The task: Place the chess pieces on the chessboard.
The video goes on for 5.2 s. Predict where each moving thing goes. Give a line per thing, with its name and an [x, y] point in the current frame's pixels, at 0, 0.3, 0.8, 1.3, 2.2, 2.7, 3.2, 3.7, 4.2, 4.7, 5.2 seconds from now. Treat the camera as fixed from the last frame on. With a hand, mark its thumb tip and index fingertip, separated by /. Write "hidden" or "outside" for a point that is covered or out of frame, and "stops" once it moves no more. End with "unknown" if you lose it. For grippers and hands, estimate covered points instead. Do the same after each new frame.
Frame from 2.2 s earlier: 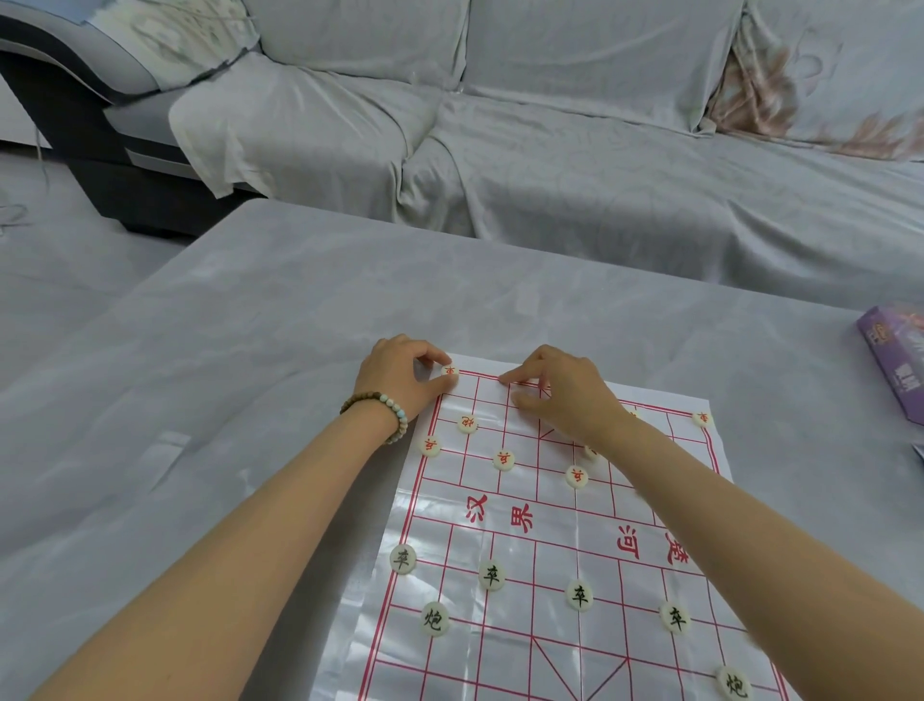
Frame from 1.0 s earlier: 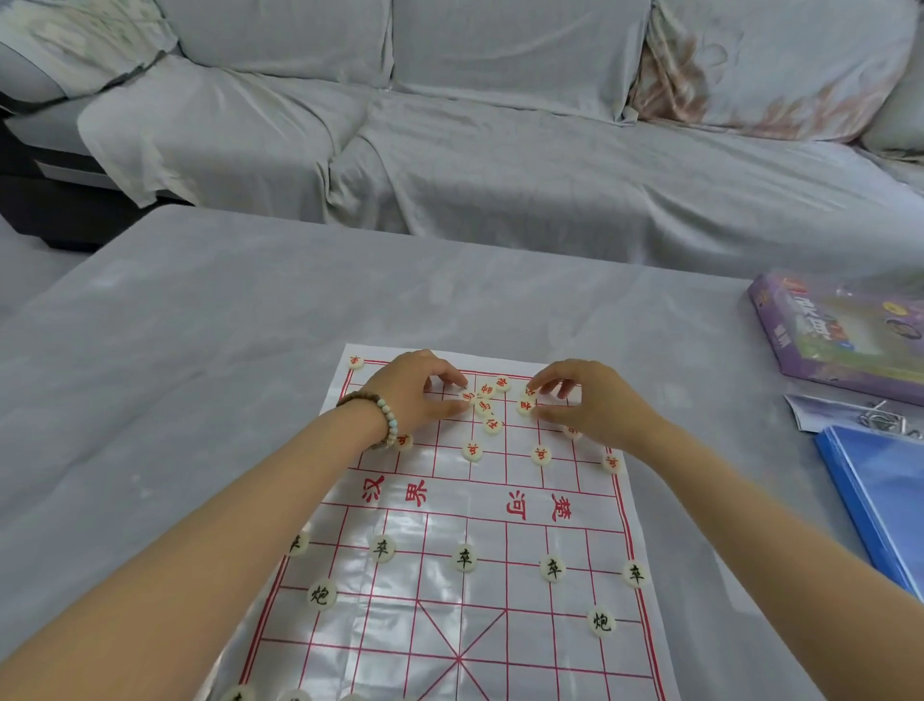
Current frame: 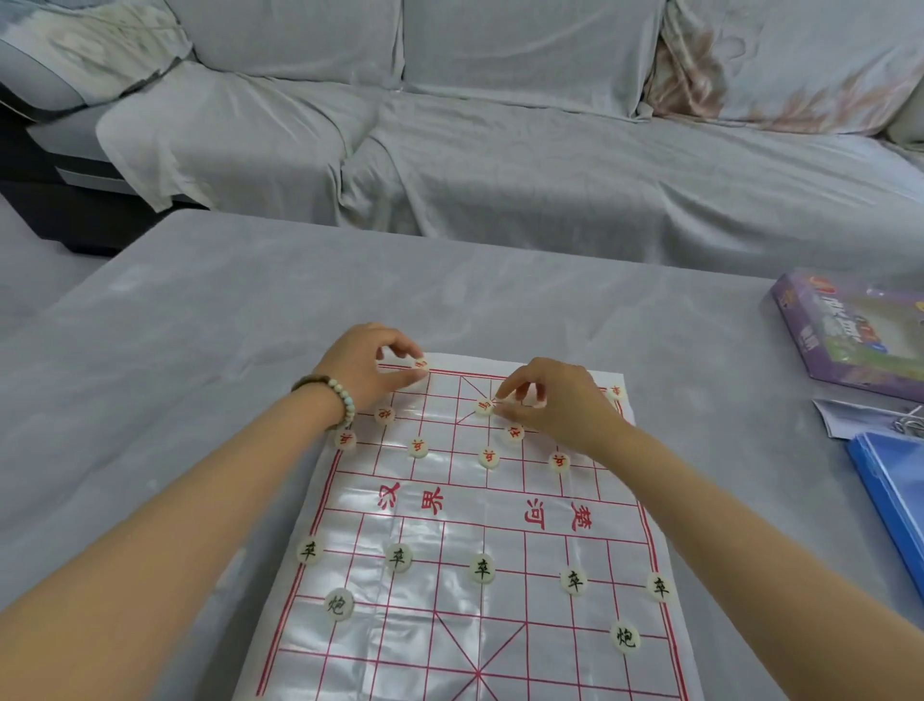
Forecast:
round red horse chess piece: [420, 364] [397, 371] stops
round red horse chess piece: [484, 406] [470, 401] [457, 395] [456, 394] [458, 394] [458, 394] [583, 364] [582, 385] stops
round red elephant chess piece: [518, 387] [518, 387] [518, 387] [518, 387] [518, 387] [518, 387] [518, 387] [518, 387] [518, 387] [518, 385] [436, 371]
left hand: [429, 369]/[422, 357] [408, 371]/[403, 353] [410, 370]/[403, 351] [414, 372]/[408, 348] [412, 369]/[407, 351] [415, 369]/[401, 348] [505, 369]/[487, 334] [500, 380]/[486, 345] [504, 399]/[499, 362] [492, 391]/[484, 360] [416, 383]/[399, 338]
right hand: [492, 402]/[494, 392] [463, 402]/[466, 387] [448, 397]/[450, 379] [448, 397]/[454, 379] [447, 397]/[456, 376] [450, 393]/[457, 374] [580, 368]/[576, 357] [576, 389]/[579, 376] [568, 383]/[569, 369] [514, 390]/[506, 374] [424, 370]/[435, 364]

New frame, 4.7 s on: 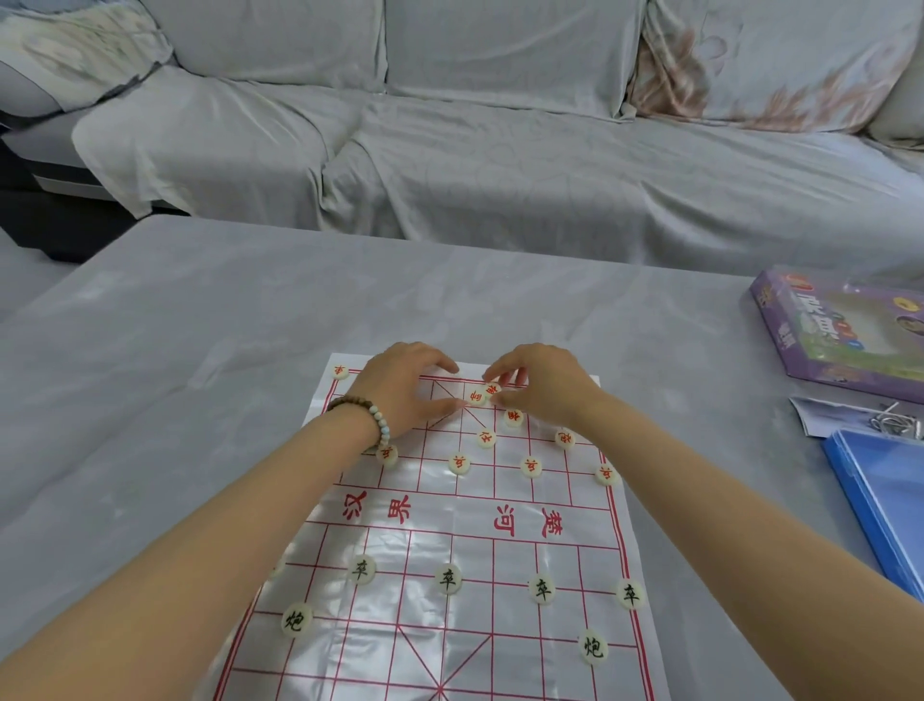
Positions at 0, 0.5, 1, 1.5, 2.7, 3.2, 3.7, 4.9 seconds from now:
round red elephant chess piece: [492, 389] [409, 375] [402, 374] stops
round red advisor chess piece: [487, 438] [487, 438] [487, 438] [487, 438] [487, 438] [487, 438] [480, 430] [432, 377]
round red advisor chess piece: [514, 418] [514, 418] [514, 418] [514, 418] [514, 418] [499, 402] [502, 407] [494, 381]
left hand: [465, 396]/[457, 363] [387, 389]/[371, 343] [382, 385]/[369, 343] [428, 378]/[425, 344] [509, 408]/[507, 376] [493, 422]/[484, 399] [495, 425]/[484, 405] [449, 373]/[438, 360]
right hand: [487, 394]/[480, 378] [396, 375]/[408, 368] [394, 375]/[401, 364] [510, 376]/[504, 368] [521, 388]/[519, 377] [488, 400]/[502, 386] [492, 402]/[497, 384] [493, 379]/[494, 365]

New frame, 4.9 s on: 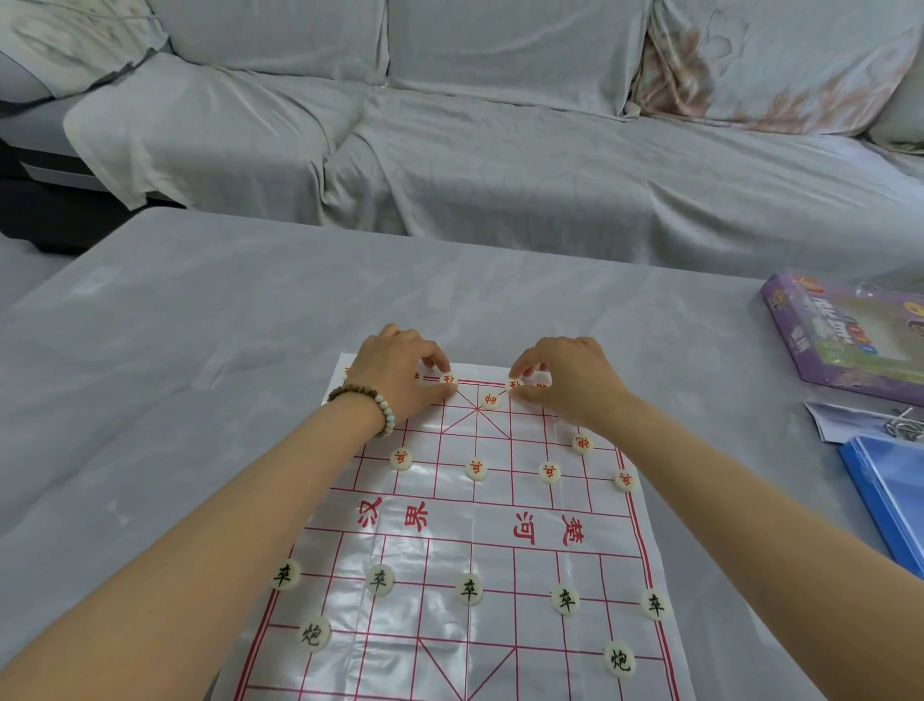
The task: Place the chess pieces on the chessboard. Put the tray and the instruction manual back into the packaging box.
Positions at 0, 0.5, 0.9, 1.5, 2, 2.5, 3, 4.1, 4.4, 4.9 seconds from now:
round red advisor chess piece: [449, 380] [447, 379] [380, 322] stops
round red advisor chess piece: [515, 384] [514, 384] [440, 328] stops
round red general chess piece: [491, 400] [491, 400] [485, 386] [479, 383] [407, 324] stops
blue plastic case with clear lid: [892, 499] [892, 499] [892, 499] [892, 499] [892, 499] [892, 499] [892, 499] outside outside outside
left hand: [463, 375]/[451, 361] [459, 376]/[449, 358] [420, 368]/[407, 343] [421, 407]/[381, 332] [417, 394]/[364, 307] [364, 353]/[330, 293] [354, 320]/[328, 306] outside/[885, 516] outside/[881, 492] [916, 612]/[850, 516]
right hand: [507, 381]/[508, 367] [505, 380]/[505, 361] [478, 382]/[478, 366] [468, 377]/[471, 360] [453, 438]/[445, 406] [394, 375]/[392, 354] [384, 361]/[384, 341] outside outside outside/[910, 550]

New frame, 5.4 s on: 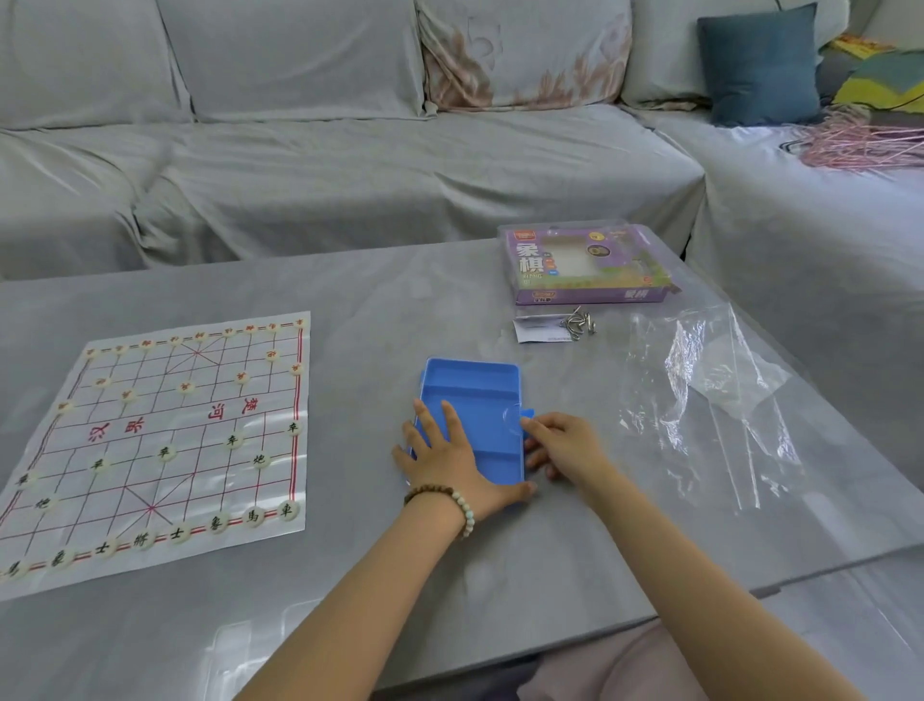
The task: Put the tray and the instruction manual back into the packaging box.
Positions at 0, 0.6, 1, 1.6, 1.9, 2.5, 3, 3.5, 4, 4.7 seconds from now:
blue plastic case with clear lid: [472, 425] [528, 430] stops
folded white instruction manual: [543, 328] [543, 328] [543, 328] [528, 320] [517, 326] [532, 426] stops
bunch of metal puzzle rings: [579, 322] [579, 322] [579, 322] [579, 322] [579, 322] [579, 322] [569, 320] [518, 350] [517, 369] [517, 369]
left hand: [536, 486]/[443, 397] [413, 399]/[384, 366] [466, 410]/[409, 373] [502, 286]/[490, 299] [504, 315]/[496, 311] [522, 398]/[510, 366] [492, 351]/[487, 347] [471, 343]/[484, 343] [488, 351]/[506, 350] [489, 350]/[505, 352]
right hand: [520, 418]/[522, 434] [574, 409]/[577, 388] [550, 420]/[552, 387] [555, 297]/[546, 298] [559, 325]/[538, 318] [590, 323]/[591, 318] [562, 330]/[569, 329] [514, 363]/[512, 361] [574, 343]/[575, 334] [574, 352]/[576, 355]

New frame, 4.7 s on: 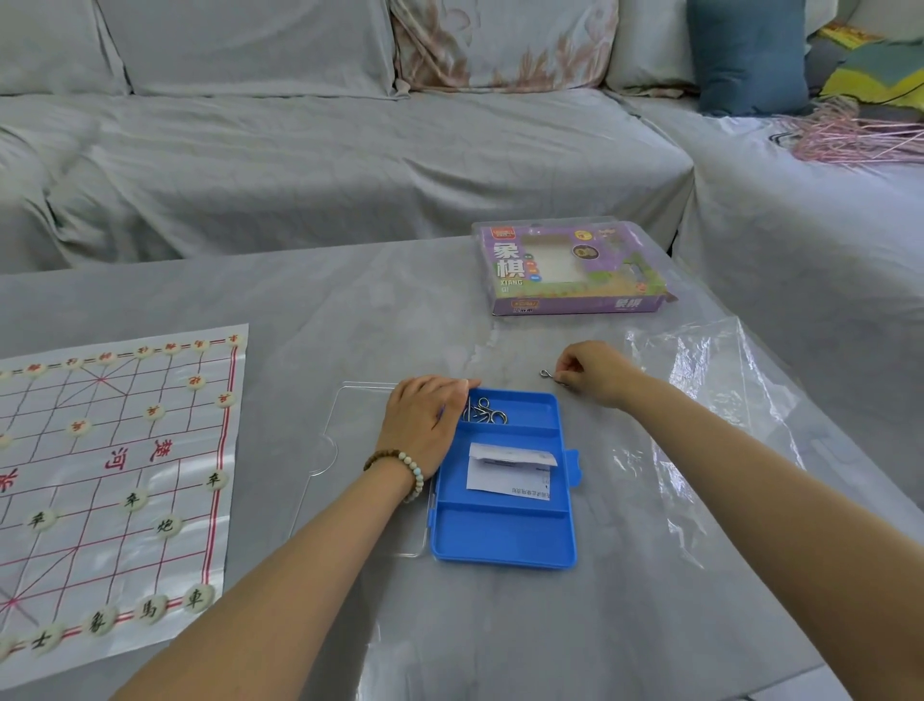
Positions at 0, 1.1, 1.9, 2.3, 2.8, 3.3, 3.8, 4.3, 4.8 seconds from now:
blue plastic case with clear lid: [504, 474] [514, 492] [510, 470] [472, 484] [497, 455] [635, 382] [629, 380] [517, 398] [427, 465]
folded white instruction manual: [510, 471] [524, 521] [544, 572] stops
clear plastic packaging tray: [567, 257] [567, 257] [567, 257] [567, 257] [567, 257] [567, 257] [552, 257] [409, 451] [444, 509]
left hand: [458, 381]/[479, 377] [357, 331]/[369, 316] [526, 486]/[462, 429] [457, 472]/[421, 420] [483, 439]/[448, 388] [537, 265]/[529, 309] [504, 282]/[515, 305] [295, 337]/[326, 370] [318, 394]/[366, 413]
right hand: [559, 373]/[562, 375] [554, 458]/[523, 446] [573, 458]/[559, 474] [511, 481]/[500, 467] [543, 433]/[523, 441] [665, 374]/[672, 369] [664, 366]/[666, 362] [549, 395]/[560, 355] [456, 445]/[471, 413]

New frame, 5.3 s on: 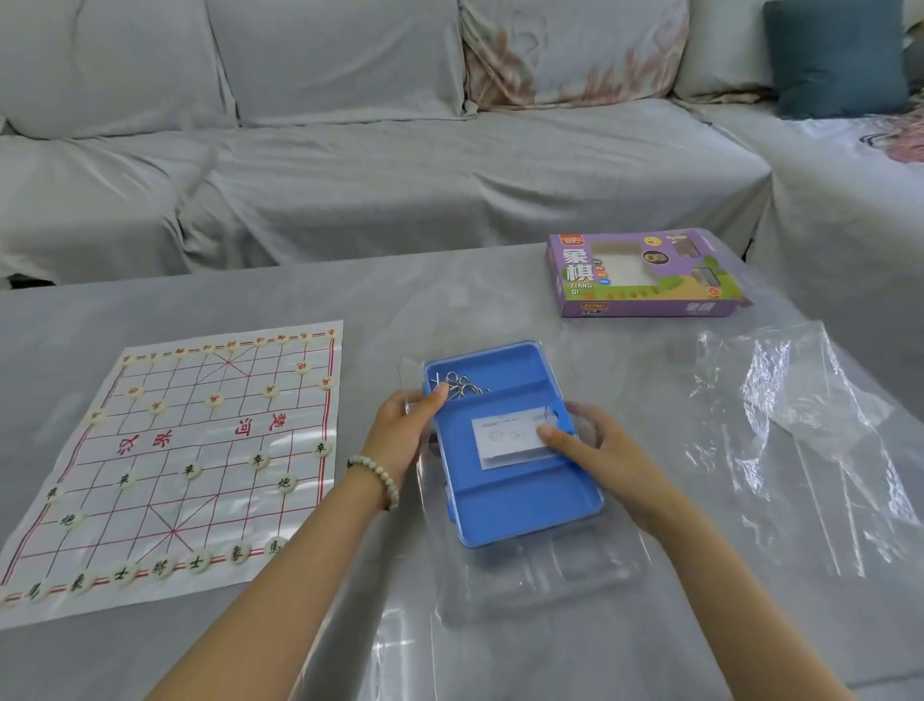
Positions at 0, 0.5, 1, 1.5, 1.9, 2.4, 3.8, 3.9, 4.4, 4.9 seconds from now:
blue plastic case with clear lid: [513, 439] [579, 369] [727, 321] [722, 337] [739, 309] [752, 374] [628, 555] [625, 558] [600, 553] [599, 549]
clear plastic packaging tray: [523, 484] [577, 397] [728, 347] [720, 360] [729, 333] [748, 400] [651, 605] [648, 608] [622, 604] [623, 600]
purple chess packaging box: [642, 275] [642, 275] [624, 271] [613, 281] [509, 340] [498, 353] [477, 370] stops
left hand: [448, 384]/[444, 398] [531, 415]/[518, 389] [593, 292]/[588, 295] [603, 315]/[594, 293] [472, 343]/[455, 337] [561, 473]/[544, 396] [479, 419]/[484, 395] [487, 423]/[484, 397] [499, 447]/[486, 399] [507, 454]/[483, 403]
right hand: [537, 428]/[550, 403] [603, 396]/[610, 364] [747, 371]/[802, 335] [745, 379]/[783, 353] [770, 361]/[783, 328] [808, 451]/[813, 381] [709, 593]/[677, 498] [697, 590]/[668, 501] [605, 481]/[595, 451] [607, 485]/[594, 439]

